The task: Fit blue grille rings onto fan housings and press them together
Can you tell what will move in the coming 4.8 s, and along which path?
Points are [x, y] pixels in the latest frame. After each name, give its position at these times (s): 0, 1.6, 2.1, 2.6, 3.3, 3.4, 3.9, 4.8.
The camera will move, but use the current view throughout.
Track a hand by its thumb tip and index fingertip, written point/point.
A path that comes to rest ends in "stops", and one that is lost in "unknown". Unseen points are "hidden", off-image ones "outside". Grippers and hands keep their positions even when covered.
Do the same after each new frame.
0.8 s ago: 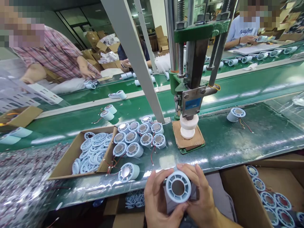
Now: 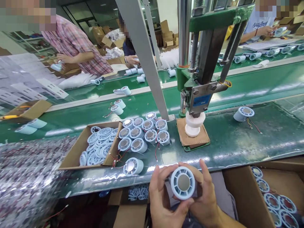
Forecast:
blue fan housing with grille ring: [183, 183] [193, 128] [193, 129] [193, 129] [225, 123] [228, 122] [231, 122] [231, 122]
blue fan housing: [163, 137] [163, 137] [164, 143] [171, 142] [171, 142] [171, 142] [172, 147] [180, 173]
blue grille ring: hidden hidden hidden hidden [161, 165] [159, 159] [163, 160] [179, 171]
left hand: [188, 199]/[157, 169] [199, 132]/[194, 116] [179, 158]/[179, 140] [102, 127]/[101, 123] [156, 166]/[167, 158] [157, 163]/[165, 152] [162, 164]/[159, 152] [183, 182]/[159, 163]

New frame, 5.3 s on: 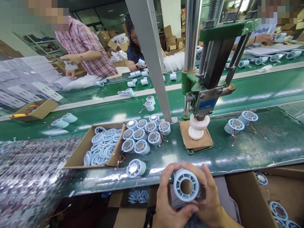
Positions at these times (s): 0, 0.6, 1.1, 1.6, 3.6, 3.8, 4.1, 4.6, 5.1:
blue fan housing: [186, 186] [182, 185] [179, 156] [195, 129] [196, 130] [196, 130] [197, 129] [220, 129] [224, 130]
blue grille ring: [186, 186] [182, 185] [179, 154] [195, 126] [197, 126] [197, 126] [198, 127] [221, 127] [226, 128]
blue fan housing: [151, 101] [151, 101] [151, 101] hidden [147, 130] [168, 157] [171, 139] stops
blue fan housing: [149, 106] [149, 106] [149, 106] [149, 106] [143, 147] [160, 174] [160, 162] [161, 148] [161, 148]
left hand: [191, 207]/[171, 168] [190, 199]/[177, 168] [187, 161]/[178, 146] [203, 132]/[196, 119] [143, 135]/[150, 121] [163, 165]/[175, 150] [168, 146]/[173, 134] [112, 146]/[109, 142] [95, 151]/[97, 161]
right hand: [187, 200]/[205, 166] [184, 190]/[204, 162] [206, 163]/[209, 131] outside unknown

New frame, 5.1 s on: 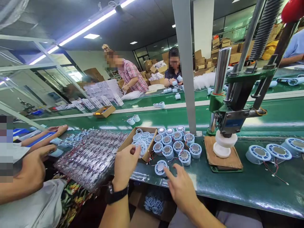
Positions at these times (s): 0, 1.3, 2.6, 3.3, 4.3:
blue fan housing: [161, 168] [222, 184] [209, 182] [215, 192] [206, 187]
blue grille ring: [141, 148] [199, 181] [208, 183] [212, 196] [205, 189]
left hand: [138, 146]/[138, 154] [196, 187]/[201, 169] [208, 193]/[203, 167] [216, 215]/[195, 174] [206, 200]/[199, 172]
right hand: [172, 179]/[163, 168] [222, 194]/[221, 176] [212, 192]/[221, 170] [210, 208]/[237, 183] [208, 193]/[209, 173]

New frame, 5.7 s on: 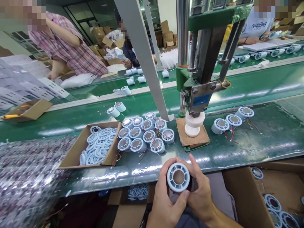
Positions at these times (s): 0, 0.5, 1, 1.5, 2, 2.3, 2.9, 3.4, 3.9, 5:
blue fan housing: [178, 178] [178, 178] [177, 179] [178, 178] [178, 178] [178, 178] [177, 176] [171, 163] [169, 160] [185, 161]
blue grille ring: [178, 177] [178, 178] [178, 177] [178, 177] [178, 176] [178, 177] [177, 174] [158, 195] hidden hidden
left hand: [184, 187]/[171, 161] [186, 192]/[174, 162] [183, 188]/[175, 163] [182, 188]/[175, 161] [182, 188]/[171, 160] [185, 189]/[175, 162] [182, 186]/[172, 162] [161, 201]/[158, 186] [103, 185]/[102, 183] [159, 173]/[158, 162]
right hand: [177, 179]/[191, 153] [178, 179]/[192, 154] [181, 178]/[192, 155] [181, 179]/[193, 155] [180, 181]/[187, 157] [182, 180]/[178, 162] [182, 180]/[177, 160] [170, 165]/[169, 154] [168, 164]/[167, 153] [185, 165]/[180, 155]

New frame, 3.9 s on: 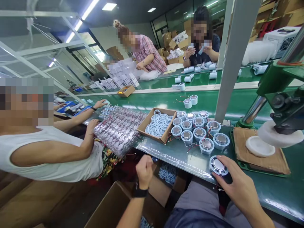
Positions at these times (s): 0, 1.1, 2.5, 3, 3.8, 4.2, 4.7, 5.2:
blue fan housing: [219, 167] [238, 179] [238, 177] [238, 178] [237, 179] [263, 193] [235, 181] [230, 179]
blue grille ring: hidden hidden hidden hidden [192, 162] [228, 169] [235, 180] [230, 177]
left hand: [155, 155]/[154, 153] [200, 173]/[202, 162] [164, 160]/[167, 157] [152, 122]/[150, 119] [184, 148]/[190, 149] [222, 169]/[228, 157] [227, 186]/[237, 162] [226, 185]/[229, 161]
right hand: [217, 170]/[216, 158] [236, 183]/[232, 169] [235, 184]/[234, 169] [237, 184]/[236, 168] [235, 181]/[233, 168] [260, 196]/[258, 181] [239, 193]/[241, 166] [234, 190]/[244, 164]

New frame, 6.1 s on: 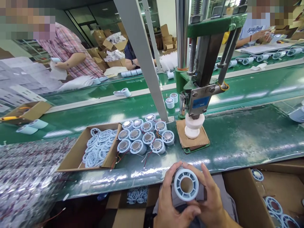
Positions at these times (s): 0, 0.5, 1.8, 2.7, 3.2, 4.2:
blue fan housing: [186, 185] [187, 187] [184, 186] [182, 186] [180, 184] [180, 183]
blue grille ring: [186, 184] [187, 186] [184, 185] [182, 185] [180, 184] [180, 182]
left hand: [197, 210]/[174, 166] [194, 203]/[181, 169] [191, 207]/[179, 169] [189, 200]/[176, 169] [187, 197]/[174, 168] [187, 196]/[174, 168]
right hand: [190, 196]/[204, 164] [188, 196]/[205, 165] [187, 194]/[200, 171] [193, 178]/[180, 169] [191, 185]/[179, 167] [189, 195]/[180, 167]

